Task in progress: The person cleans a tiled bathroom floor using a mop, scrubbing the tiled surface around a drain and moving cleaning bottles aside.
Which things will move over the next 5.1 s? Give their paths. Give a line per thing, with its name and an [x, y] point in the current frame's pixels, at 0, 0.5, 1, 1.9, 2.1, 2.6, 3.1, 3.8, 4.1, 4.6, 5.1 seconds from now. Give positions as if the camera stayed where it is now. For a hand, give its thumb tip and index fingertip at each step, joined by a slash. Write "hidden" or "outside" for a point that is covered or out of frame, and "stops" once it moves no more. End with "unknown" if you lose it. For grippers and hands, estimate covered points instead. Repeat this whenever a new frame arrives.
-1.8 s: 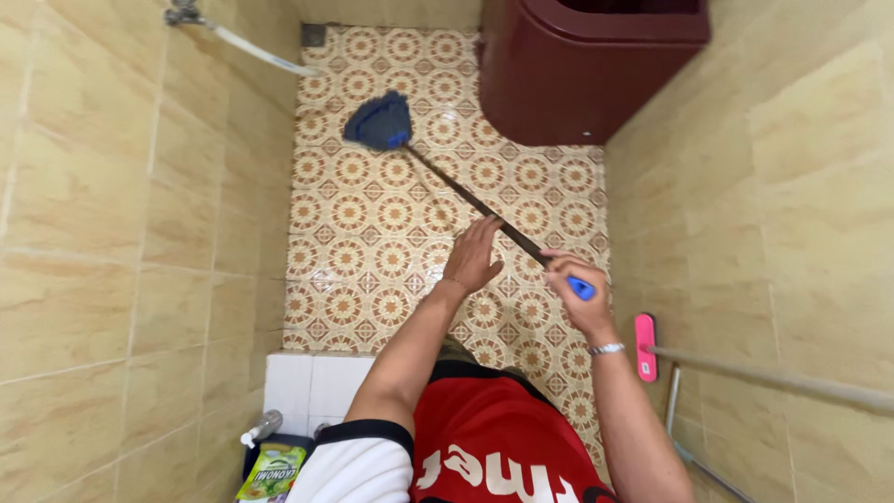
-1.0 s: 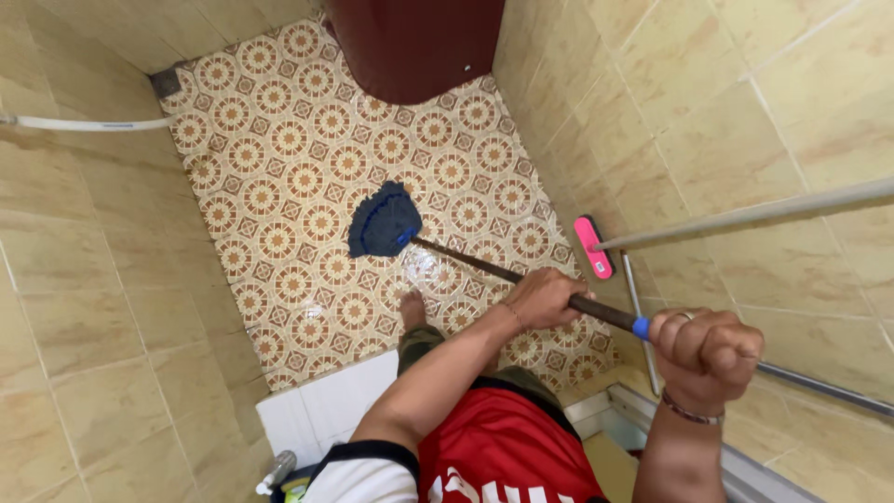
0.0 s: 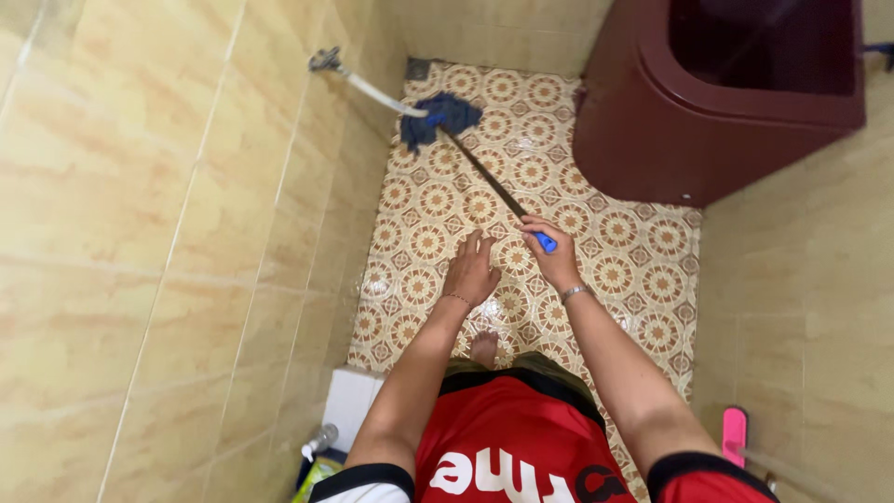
blue mop with dark handle: [475, 165] [506, 209] [663, 372] [589, 326] [537, 254] [456, 166] [512, 223] [670, 413] [641, 374] [512, 242] [447, 162]
left hand: [496, 271]/[491, 238] [532, 303]/[528, 268] [736, 449]/[724, 438] [620, 400]/[613, 393] [561, 317]/[567, 309] [471, 286]/[461, 255] [544, 317]/[537, 276] [764, 482]/[725, 479] [701, 431]/[680, 431] [548, 299]/[547, 264] [456, 291]/[444, 263]
right hand: [522, 237]/[521, 228] [577, 296]/[572, 294] outside [712, 471]/[687, 471] [591, 342]/[590, 355] [512, 257]/[507, 242] [591, 321]/[592, 313] outside outside [569, 319]/[587, 339] [486, 239]/[493, 237]

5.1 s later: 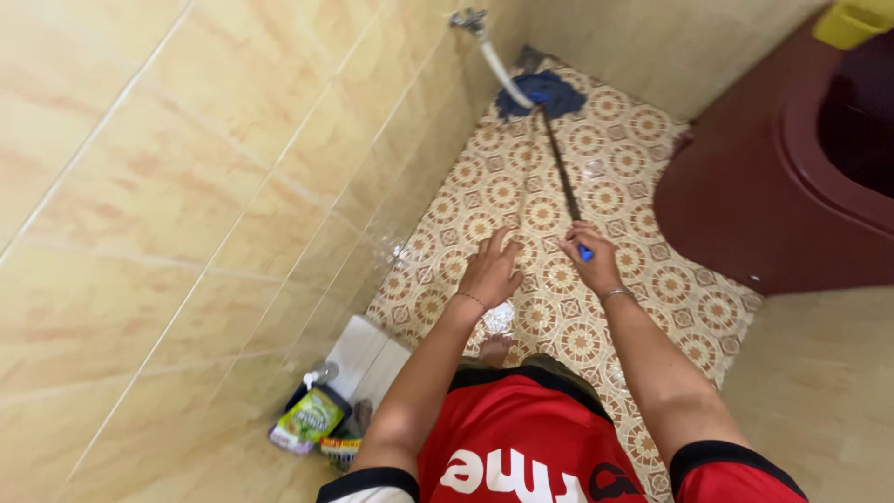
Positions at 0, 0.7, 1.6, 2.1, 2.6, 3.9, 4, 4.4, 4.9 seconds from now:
blue mop with dark handle: [557, 159] [645, 231] [760, 477] [690, 332] [617, 168] [750, 357] [778, 400] [774, 398] [671, 214]
left hand: [520, 277]/[517, 248] [643, 317]/[660, 278] outside [703, 442]/[698, 427] [595, 257]/[608, 219] [811, 447]/[798, 445] outside outside/[780, 498] [672, 299]/[699, 267]
right hand: [560, 243]/[568, 244] [676, 349]/[693, 368] outside [757, 480]/[770, 488] [618, 256]/[628, 238] outside outside outside [710, 305]/[711, 322]

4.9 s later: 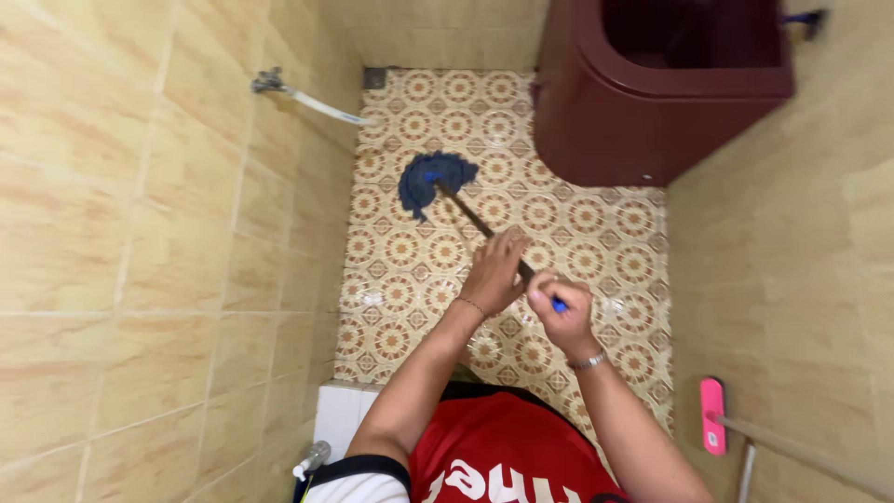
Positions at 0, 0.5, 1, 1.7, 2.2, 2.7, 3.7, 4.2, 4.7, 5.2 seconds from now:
blue mop with dark handle: [475, 221] [395, 155] [432, 174] [602, 369] [569, 330] [453, 196] [454, 175] [561, 317] [545, 342] [447, 207]
left hand: [524, 285]/[530, 248] [407, 269]/[390, 241] [463, 277]/[451, 246] [715, 436]/[695, 430] [662, 384]/[641, 384] [515, 248]/[515, 230] [494, 254]/[481, 214] [641, 367]/[621, 368] [601, 390]/[597, 387] [498, 251]/[503, 228]
right hand: [530, 293]/[543, 305] [446, 220]/[444, 203] [511, 243]/[510, 229] outside [732, 471]/[729, 475] [511, 257]/[531, 276] [522, 261]/[533, 262] [737, 454]/[744, 468] outside [506, 272]/[531, 291]

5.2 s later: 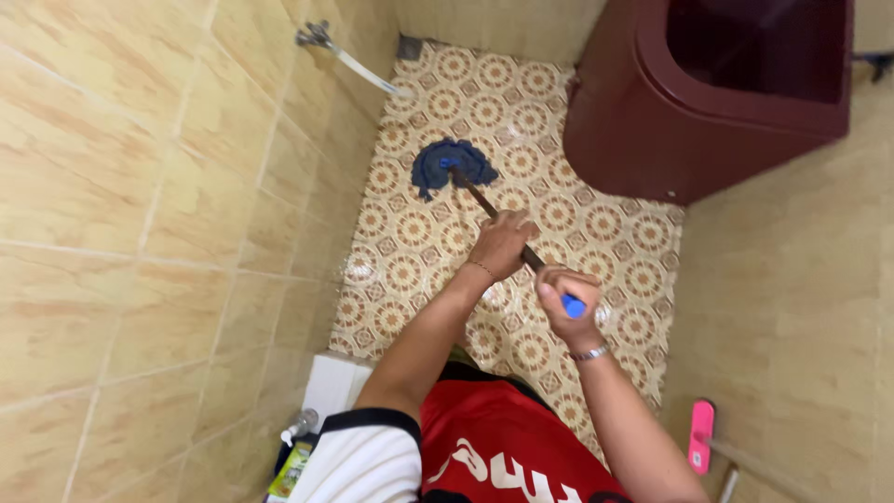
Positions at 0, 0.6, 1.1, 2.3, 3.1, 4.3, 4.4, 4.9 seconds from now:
blue mop with dark handle: [485, 205] [427, 138] [480, 201] [546, 259] [434, 113] [633, 361] [630, 352] [537, 242]
left hand: [524, 254]/[533, 233] [419, 270]/[406, 236] [504, 281]/[498, 238] [580, 312]/[572, 311] [445, 260]/[436, 230] [685, 428]/[642, 423] [676, 418]/[639, 416] [573, 298]/[567, 294]
right hand: [541, 282]/[561, 304] [456, 217]/[458, 202] [534, 297]/[546, 295] [613, 367]/[639, 385] [459, 200]/[466, 193] outside outside [591, 338]/[605, 358]

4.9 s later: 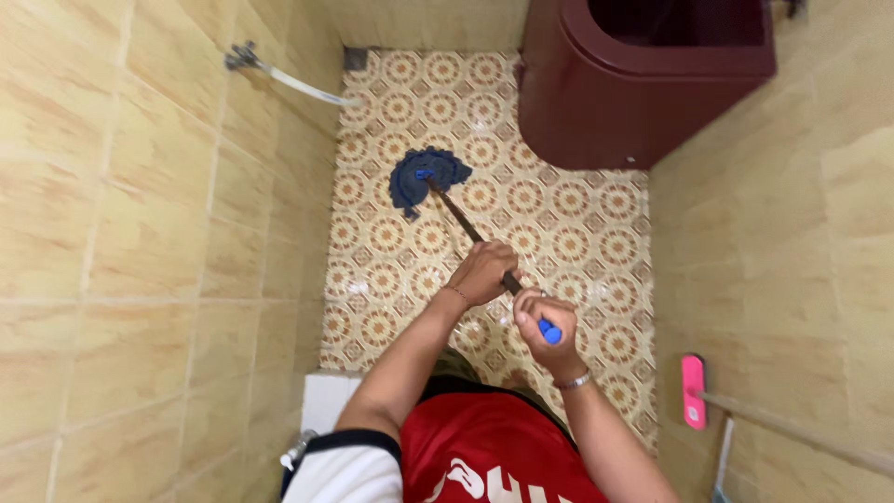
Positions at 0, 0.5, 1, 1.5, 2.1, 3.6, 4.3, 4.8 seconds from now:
blue mop with dark handle: [467, 226] [380, 133] [399, 141] [500, 225] [557, 259] [485, 32] outside [427, 99]
left hand: [517, 277]/[511, 273] [407, 273]/[396, 246] [406, 264]/[396, 237] [525, 278]/[516, 238] [565, 305]/[558, 305] [539, 80]/[535, 72] [466, 27]/[466, 28] [485, 99]/[483, 96]
right hand: [517, 311]/[534, 329] [410, 195]/[420, 195] [454, 220]/[448, 220] [579, 324]/[585, 334] [613, 400]/[616, 406] [608, 41]/[604, 39] outside [563, 18]/[558, 28]

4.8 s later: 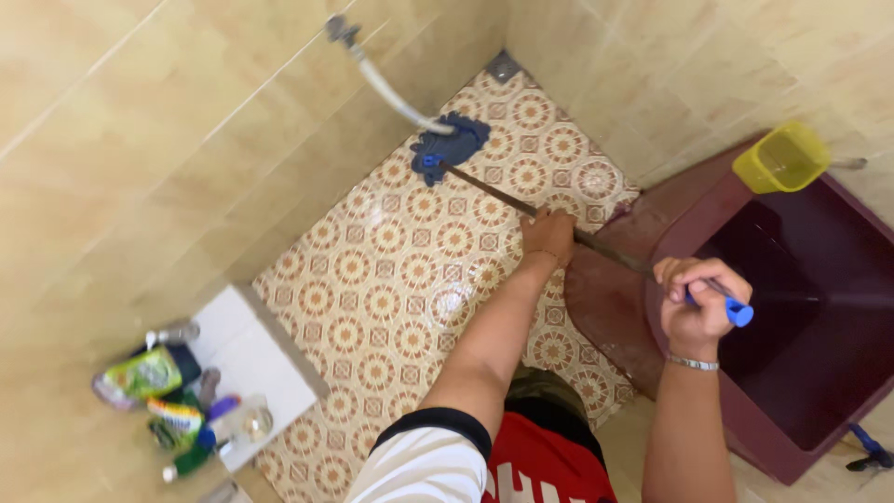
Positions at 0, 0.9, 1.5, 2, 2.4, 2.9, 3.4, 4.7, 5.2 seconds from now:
blue mop with dark handle: [520, 205] [311, 389] [487, 316] [540, 270] [553, 170] [515, 165] [388, 385] [487, 124] [426, 127]
left hand: [572, 237]/[573, 231] [389, 358]/[384, 367] [547, 336]/[538, 336] [561, 306]/[558, 302] [517, 293]/[507, 267] [457, 318]/[450, 294] [365, 415]/[363, 382] [364, 249]/[365, 224] [352, 222]/[361, 201]
right hand: [695, 287]/[683, 287] outside [551, 486]/[545, 481] [569, 429]/[601, 447] [575, 246]/[595, 262] [509, 257]/[527, 257] [373, 445]/[398, 451] [474, 171]/[475, 181] [399, 185]/[407, 207]

